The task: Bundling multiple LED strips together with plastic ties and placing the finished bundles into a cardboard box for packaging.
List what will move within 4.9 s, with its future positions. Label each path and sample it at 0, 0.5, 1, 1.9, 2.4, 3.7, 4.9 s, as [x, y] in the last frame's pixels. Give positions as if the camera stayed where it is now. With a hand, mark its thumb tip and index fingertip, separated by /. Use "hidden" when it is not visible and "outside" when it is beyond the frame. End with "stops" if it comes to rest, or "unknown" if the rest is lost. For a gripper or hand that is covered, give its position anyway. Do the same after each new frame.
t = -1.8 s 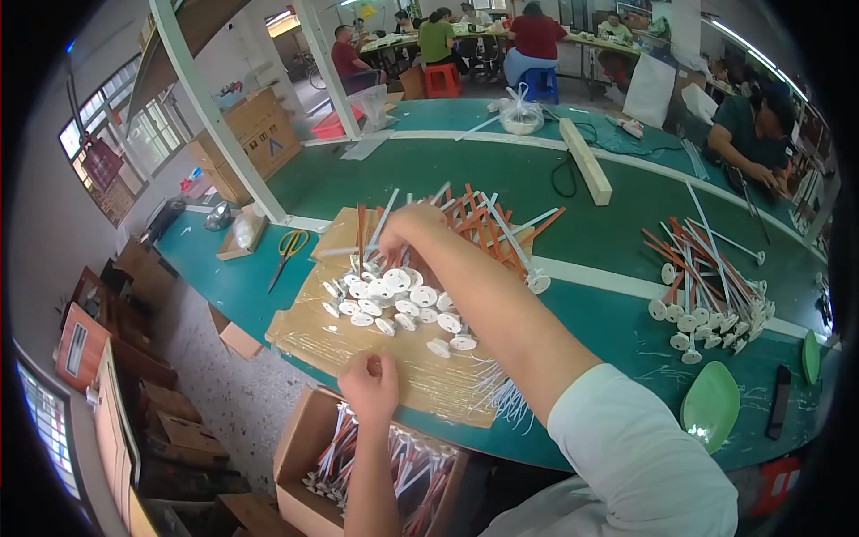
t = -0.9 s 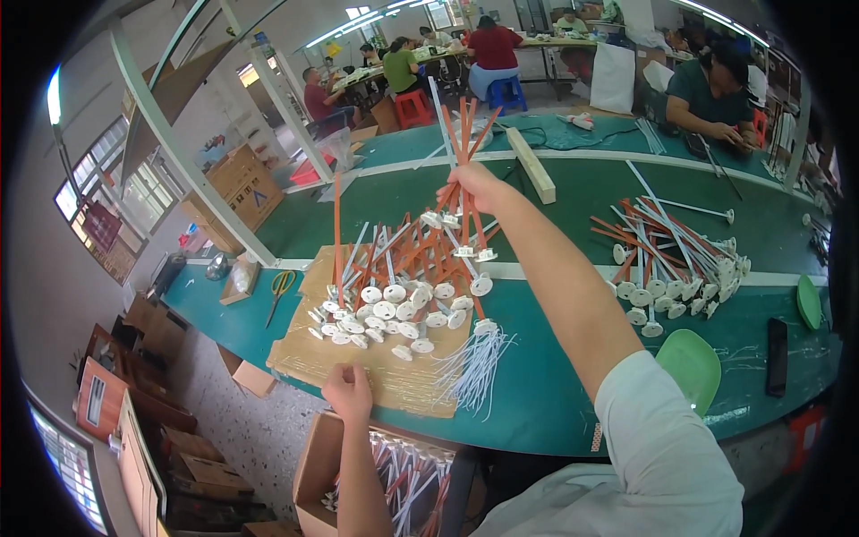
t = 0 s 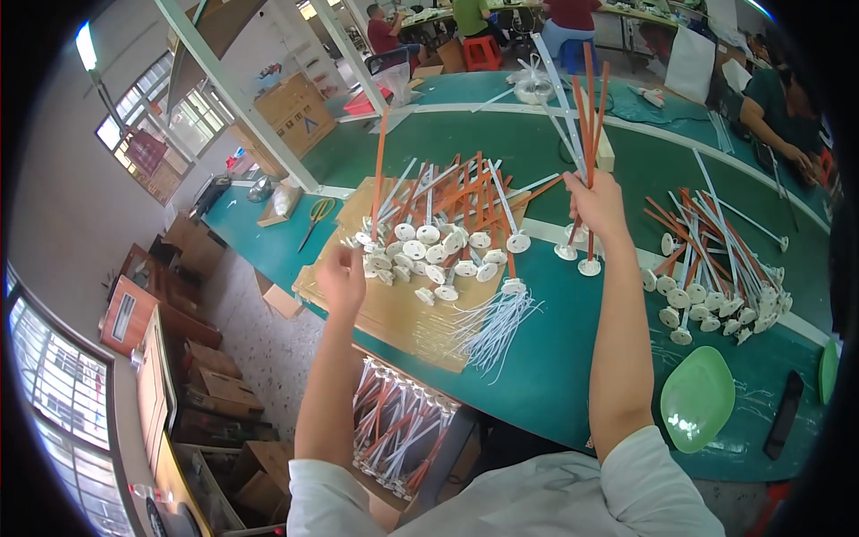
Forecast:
bundle of orange and white LED strips: [585, 175] [602, 174] [600, 177] [592, 178] [588, 182] [495, 188] [469, 166]
small bunch of orange and white LED strips: hidden [385, 214] [379, 196] [362, 201] [371, 178] [421, 160] [405, 191]
left hand: [358, 252]/[352, 255] [408, 211]/[392, 201] [394, 201]/[377, 202] [378, 189]/[376, 194] [383, 160]/[392, 171] [443, 141]/[455, 141] [429, 182]/[436, 185]
right hand: [567, 172]/[571, 187] [584, 174]/[588, 189] [582, 176]/[586, 190] [575, 182]/[578, 193] [572, 184]/[576, 195] [479, 219]/[492, 185] [440, 183]/[452, 184]

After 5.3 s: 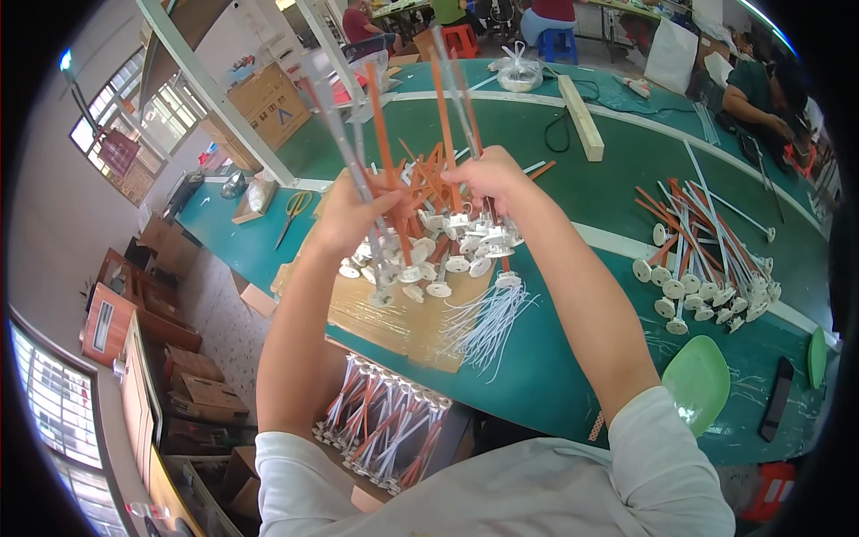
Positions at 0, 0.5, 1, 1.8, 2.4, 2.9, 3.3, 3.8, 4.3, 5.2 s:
bundle of orange and white LED strips: [476, 158] [559, 219] [608, 289] [645, 271] [642, 290] [671, 335] [653, 299] [644, 279] [637, 291] [628, 309]
small bunch of orange and white LED strips: [372, 201] [452, 219] hidden hidden hidden hidden hidden hidden hidden hidden
left hand: [402, 195]/[406, 190] [478, 189]/[480, 205] [647, 295]/[633, 280] [671, 260]/[673, 231] [703, 242]/[694, 227] [750, 250]/[739, 242] [679, 218]/[677, 224] [688, 123]/[682, 175] [714, 166]/[698, 199] [713, 187]/[688, 207]
right hand: [440, 175]/[457, 180] [524, 237]/[535, 230] [598, 342]/[607, 311] [615, 239]/[638, 157] [588, 222]/[607, 181] [596, 268]/[594, 153] [571, 234]/[590, 192] [614, 355]/[638, 319] [562, 383]/[572, 352] [601, 370]/[612, 352]

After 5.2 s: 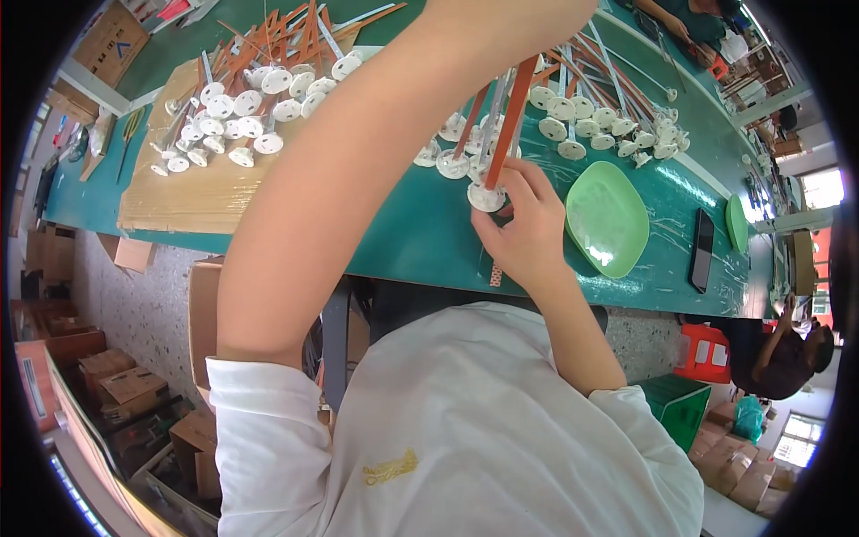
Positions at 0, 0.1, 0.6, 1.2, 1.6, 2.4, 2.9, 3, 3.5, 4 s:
bundle of orange and white LED strips: [502, 101] [496, 102] [538, 93] [531, 95] [513, 117] [268, 190] [253, 253] [258, 245] [271, 275] [324, 330]
white plastic tie: hidden hidden hidden hidden hidden hidden [361, 164] [364, 158] [356, 231] [351, 324]
left hand: outside outside [709, 58]/[683, 45] [533, 196]/[530, 169] [524, 130]/[539, 130] [252, 221]/[321, 231] [241, 272]/[284, 274] [250, 263]/[294, 266] [266, 297]/[311, 298] [317, 357]/[352, 305]
right hand: [483, 199]/[493, 173] [481, 213]/[492, 183] [451, 110]/[460, 75] [500, 35]/[507, 84] [499, 48]/[524, 94] [397, 71]/[392, 74] [393, 143]/[384, 141] [400, 146]/[391, 143] [372, 136]/[366, 132] [414, 297]/[407, 299]

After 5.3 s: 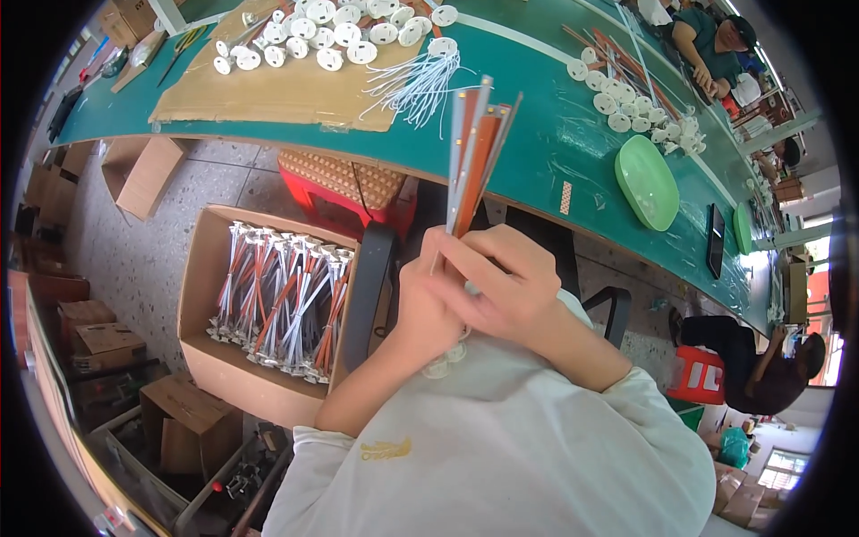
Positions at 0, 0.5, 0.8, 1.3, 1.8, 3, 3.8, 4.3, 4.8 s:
bundle of orange and white LED strips: [459, 228] [446, 232] [435, 228] [429, 234] [435, 256] [412, 245] [430, 246] [440, 249] [440, 244]
white plastic tie: hidden [455, 233] [451, 228] [446, 234] [444, 267] [424, 264] [440, 261] [449, 261] [450, 259]
left hand: [474, 263]/[469, 250] [441, 237]/[462, 239] [426, 221]/[449, 231] [420, 228]/[444, 240] [419, 249]/[452, 267] [404, 252]/[422, 256] [428, 257]/[440, 264] [437, 253]/[449, 270] [437, 249]/[447, 267]
right hand: [444, 266]/[445, 241] [460, 240]/[454, 233] [455, 239]/[454, 219] [446, 265]/[449, 263] [457, 264]/[455, 269] [443, 255]/[430, 246] [450, 253]/[438, 262] [457, 273]/[461, 261] [460, 262]/[460, 251]

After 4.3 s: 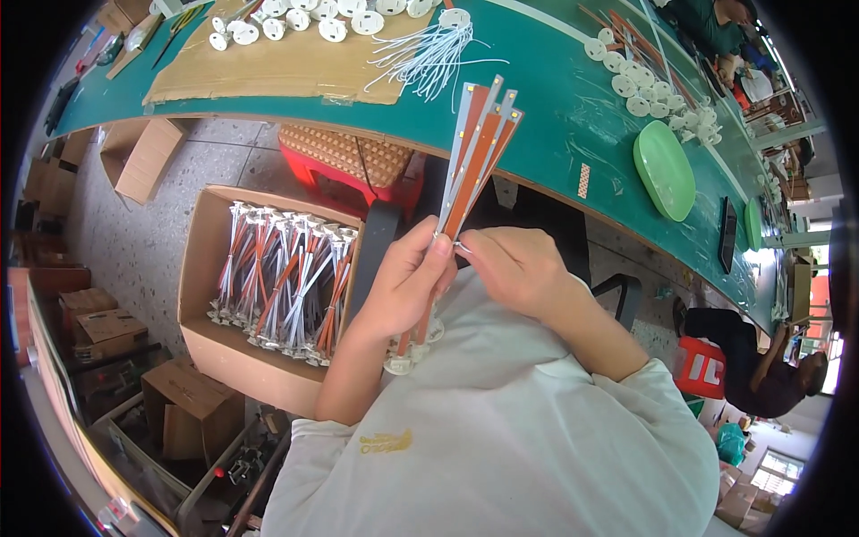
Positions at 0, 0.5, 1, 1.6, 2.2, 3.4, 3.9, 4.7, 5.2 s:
bundle of orange and white LED strips: [447, 231] [448, 226] [478, 234] [230, 298] [240, 284] [247, 283] [235, 271] hidden hidden
white plastic tie: [458, 244] [460, 242] [306, 277] [222, 298] hidden hidden hidden hidden hidden
left hand: [445, 236]/[457, 253] [445, 231]/[456, 251] [470, 245]/[470, 231] [228, 284]/[226, 267] [240, 291]/[236, 284] [251, 312]/[235, 299] [252, 313]/[244, 306] [250, 69]/[263, 85] [302, 46]/[287, 69]
right hand: [466, 256]/[471, 245] [470, 246]/[470, 233] [478, 244]/[480, 264] [325, 181]/[301, 132] [332, 182]/[353, 119] [329, 177]/[362, 116] [329, 177]/[362, 122] [302, 153]/[303, 137] outside

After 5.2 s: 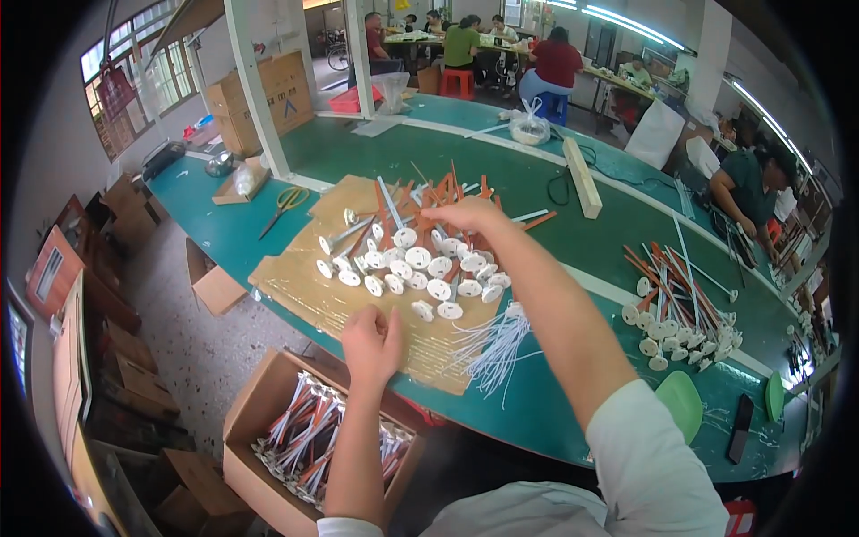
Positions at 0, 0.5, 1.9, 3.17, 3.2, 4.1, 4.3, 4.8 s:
bundle of mostly white LED strips: [450, 231] [447, 192] [472, 148] [632, 274] [634, 277] [681, 226] [690, 219] [695, 225]
single LED strip with round white base: hidden hidden [416, 189] [433, 194] [433, 194] [433, 194] [433, 202] [349, 145]
left hand: [395, 313]/[381, 329] [397, 313]/[384, 328] [395, 315]/[383, 327] [625, 297]/[616, 257] [627, 304]/[618, 262] [371, 199]/[389, 184] [384, 189]/[402, 178] [296, 166]/[291, 167]
right hand: [429, 216]/[454, 221] [434, 179]/[435, 182] [461, 154]/[455, 163] [615, 264]/[609, 265] [621, 269]/[614, 270] [668, 185]/[659, 196] [680, 188]/[672, 196] [695, 186]/[682, 195]

